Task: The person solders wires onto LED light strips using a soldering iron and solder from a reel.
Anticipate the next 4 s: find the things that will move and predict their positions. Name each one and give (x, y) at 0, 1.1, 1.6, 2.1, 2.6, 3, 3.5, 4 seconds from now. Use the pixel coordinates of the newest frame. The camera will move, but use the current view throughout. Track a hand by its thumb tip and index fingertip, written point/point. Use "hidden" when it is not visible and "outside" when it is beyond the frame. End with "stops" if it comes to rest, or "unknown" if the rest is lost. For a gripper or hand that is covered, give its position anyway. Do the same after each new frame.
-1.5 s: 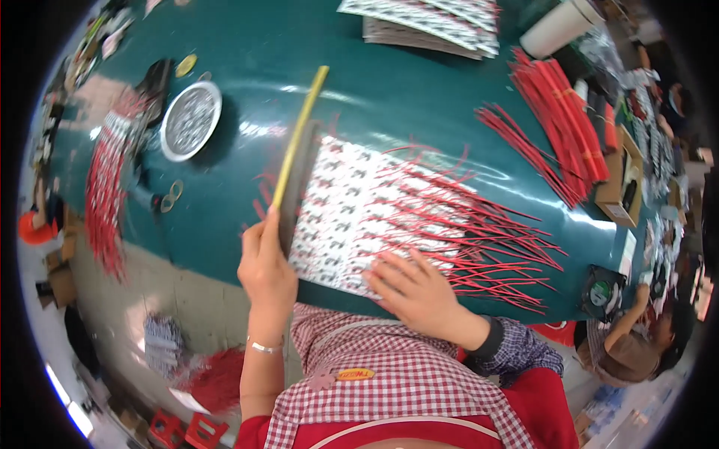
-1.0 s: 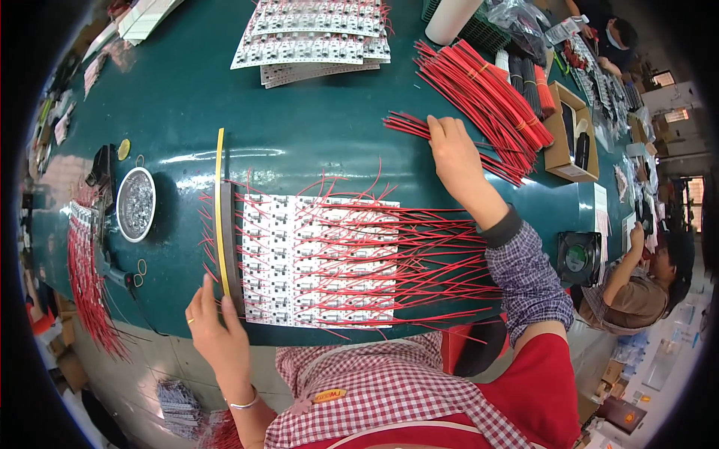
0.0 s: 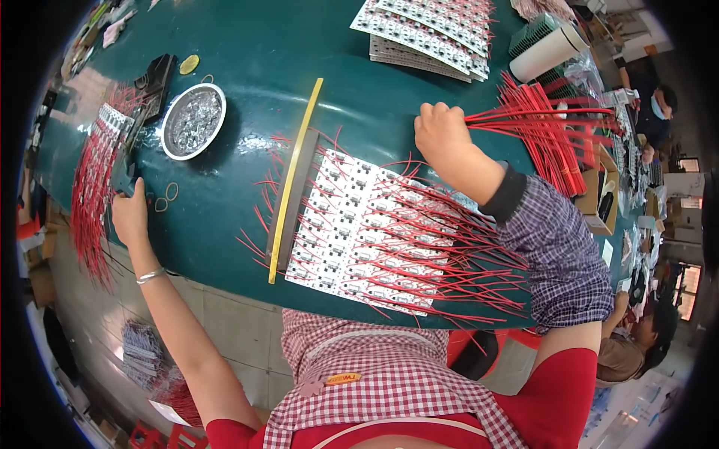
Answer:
teal soldering gun: (127, 183) (298, 234) (323, 235) (332, 239) (333, 240) (327, 246) stops
small bunch of red wires: (522, 120) (449, 191) stops
left hand: (137, 179)/(123, 196) (323, 289)/(288, 248) (333, 273)/(320, 260) (333, 277)/(324, 265) (331, 280)/(324, 266) (328, 282)/(323, 273) stops
right hand: (435, 141)/(432, 127) (393, 192)/(383, 179) (389, 192)/(376, 177) (389, 193)/(378, 178) stops

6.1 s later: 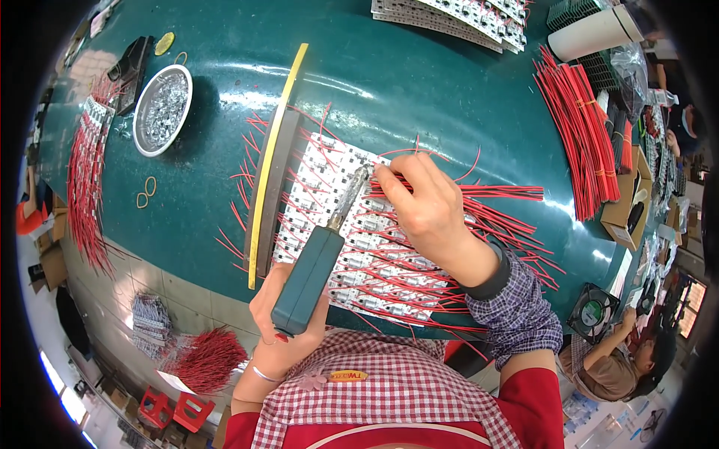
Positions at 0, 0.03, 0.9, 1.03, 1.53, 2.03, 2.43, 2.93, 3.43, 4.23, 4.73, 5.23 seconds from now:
teal soldering gun: (316, 259) (316, 260) (304, 258) (313, 253) (297, 261) (296, 263) (300, 265) (297, 265) (309, 265) (305, 271) (317, 274) (297, 280)
left hand: (318, 292)/(312, 280) (318, 292)/(312, 280) (320, 291)/(309, 274) (324, 288)/(313, 270) (319, 291)/(308, 275) (312, 291)/(300, 274) (314, 295)/(306, 281) (313, 297)/(303, 280) (316, 295)/(306, 282) (313, 303)/(307, 291) (319, 305)/(311, 293) (312, 309)/(305, 294)
right hand: (396, 191)/(381, 168) (395, 192)/(381, 168) (398, 190)/(380, 167) (398, 189)/(379, 167) (396, 190)/(379, 169) (395, 195)/(386, 172) (392, 205)/(375, 184) (403, 203)/(377, 180) (387, 207)/(377, 184) (387, 207)/(376, 185) stops

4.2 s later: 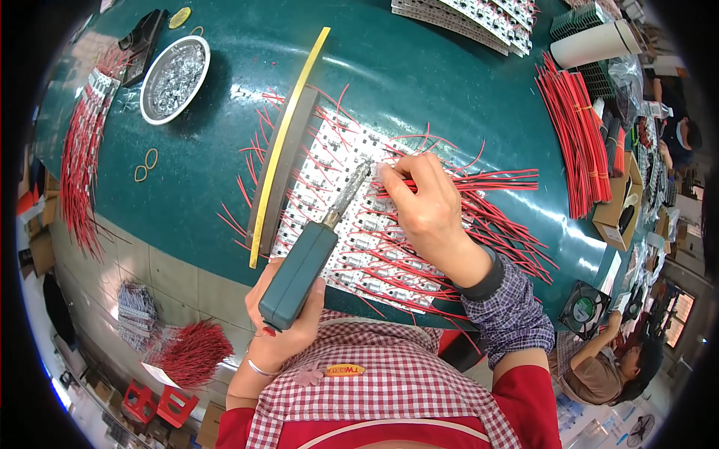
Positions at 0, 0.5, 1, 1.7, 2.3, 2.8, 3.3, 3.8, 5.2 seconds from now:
teal soldering gun: (308, 254) (320, 256) (299, 262) (295, 262) (293, 261) (299, 265) (306, 264) (295, 272) (279, 280)
small bunch of red wires: (463, 183) (460, 184) (459, 184) (458, 198) (457, 201) (458, 202) (458, 202) (457, 202) (476, 214)
left hand: (314, 287)/(309, 274) (320, 288)/(314, 275) (313, 293)/(306, 277) (308, 294)/(301, 280) (308, 295)/(299, 281) (312, 298)/(304, 284) (313, 295)/(307, 285) (307, 301)/(302, 289) (305, 312)/(293, 284)
right hand: (393, 191)/(386, 169) (394, 193)/(381, 166) (397, 192)/(381, 165) (396, 203)/(379, 168) (397, 205)/(378, 178) (393, 204)/(380, 185) (396, 208)/(378, 186) (391, 206)/(379, 186) (405, 217)/(388, 186)

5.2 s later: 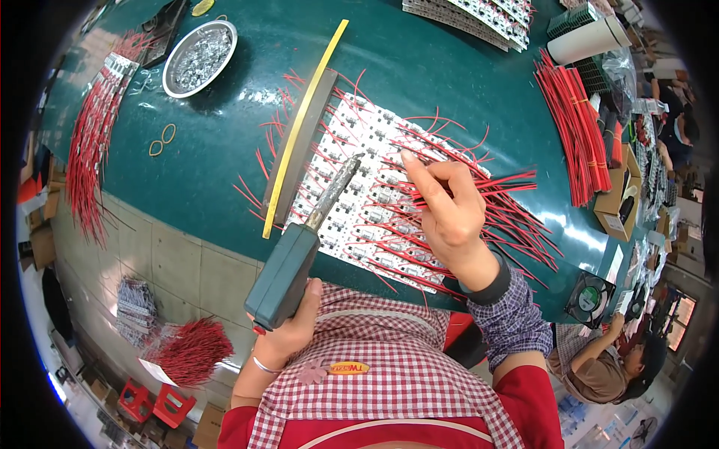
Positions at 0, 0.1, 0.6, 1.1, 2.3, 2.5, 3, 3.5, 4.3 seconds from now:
teal soldering gun: (291, 256) (292, 255) (301, 256) (303, 255) (305, 261) (308, 262) (321, 263) (308, 267) (323, 259)
small bunch of red wires: (485, 186) (470, 195) (463, 208) stops
left hand: (316, 290)/(305, 260) (315, 289)/(303, 259) (317, 285)/(309, 272) (319, 285)/(311, 273) (314, 291)/(311, 282) (313, 293)/(311, 283) (322, 293)/(319, 286) (322, 295)/(317, 282) (328, 288)/(320, 272)
right hand: (418, 193)/(404, 157) (409, 190)/(396, 151) (399, 190)/(387, 171) (402, 193)/(381, 175) (391, 200)/(386, 181) (392, 201)/(385, 181) (395, 197)/(381, 179) (391, 199)/(382, 181) (390, 201)/(383, 183)

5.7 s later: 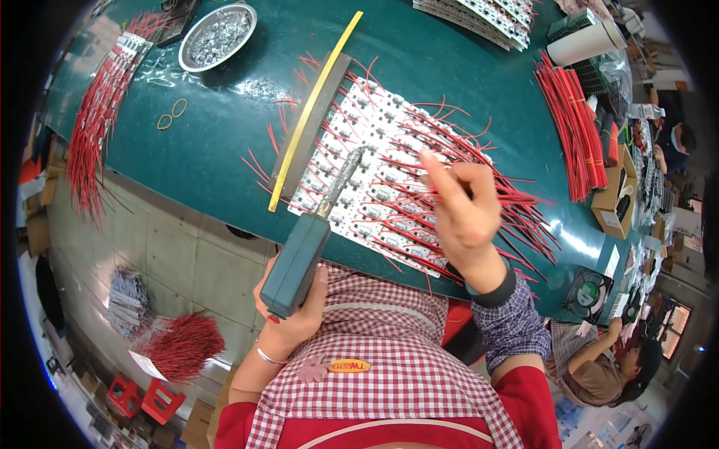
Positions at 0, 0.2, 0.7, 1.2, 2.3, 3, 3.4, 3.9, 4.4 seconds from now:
teal soldering gun: (302, 246) (297, 249) (306, 253) (314, 251) (309, 257) (318, 255) (293, 264) (292, 265) (301, 269)
small bunch of red wires: (499, 195) (463, 201) (460, 208) (461, 209) (458, 207) (456, 210) (457, 212) (457, 220) (455, 224)
left hand: (320, 277)/(314, 263) (316, 277)/(308, 259) (319, 282)/(313, 266) (323, 283)/(316, 266) (318, 287)/(313, 272) (319, 282)/(316, 270) (313, 290)/(303, 272) (311, 290)/(302, 275) (315, 297)/(308, 281)
right hand: (435, 183)/(422, 154) (405, 187)/(385, 155) (400, 189)/(383, 166) (398, 193)/(384, 175) (392, 194)/(384, 175) (384, 199)/(383, 177) (395, 195)/(382, 173) (397, 208)/(377, 177) (394, 209)/(373, 189)

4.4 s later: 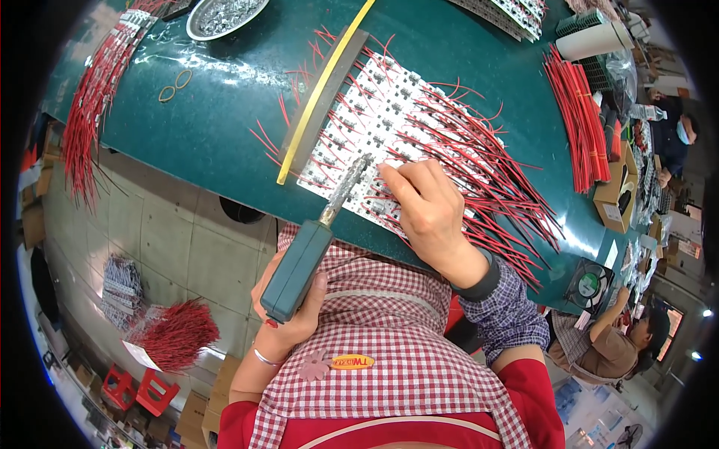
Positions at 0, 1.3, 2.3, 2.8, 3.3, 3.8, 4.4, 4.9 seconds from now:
teal soldering gun: (304, 250) (307, 252) (315, 247) (305, 257) (315, 254) (280, 279) (290, 270) (295, 267)
small bunch of red wires: (467, 205) (464, 208) (463, 204) (463, 203) (462, 204) (464, 206) (459, 219) (458, 220)
left hand: (319, 281)/(312, 264) (318, 283)/(312, 267) (323, 278)/(316, 262) (313, 286)/(308, 272) (321, 281)/(316, 271) (304, 293)/(296, 280) (307, 293)/(299, 278) (308, 296)/(302, 282)
right hand: (405, 189)/(385, 167) (398, 191)/(384, 171) (396, 192)/(384, 167) (392, 194)/(388, 170) (398, 191)/(385, 166) (397, 191)/(388, 171) (399, 203)/(376, 176) (393, 199)/(375, 180)

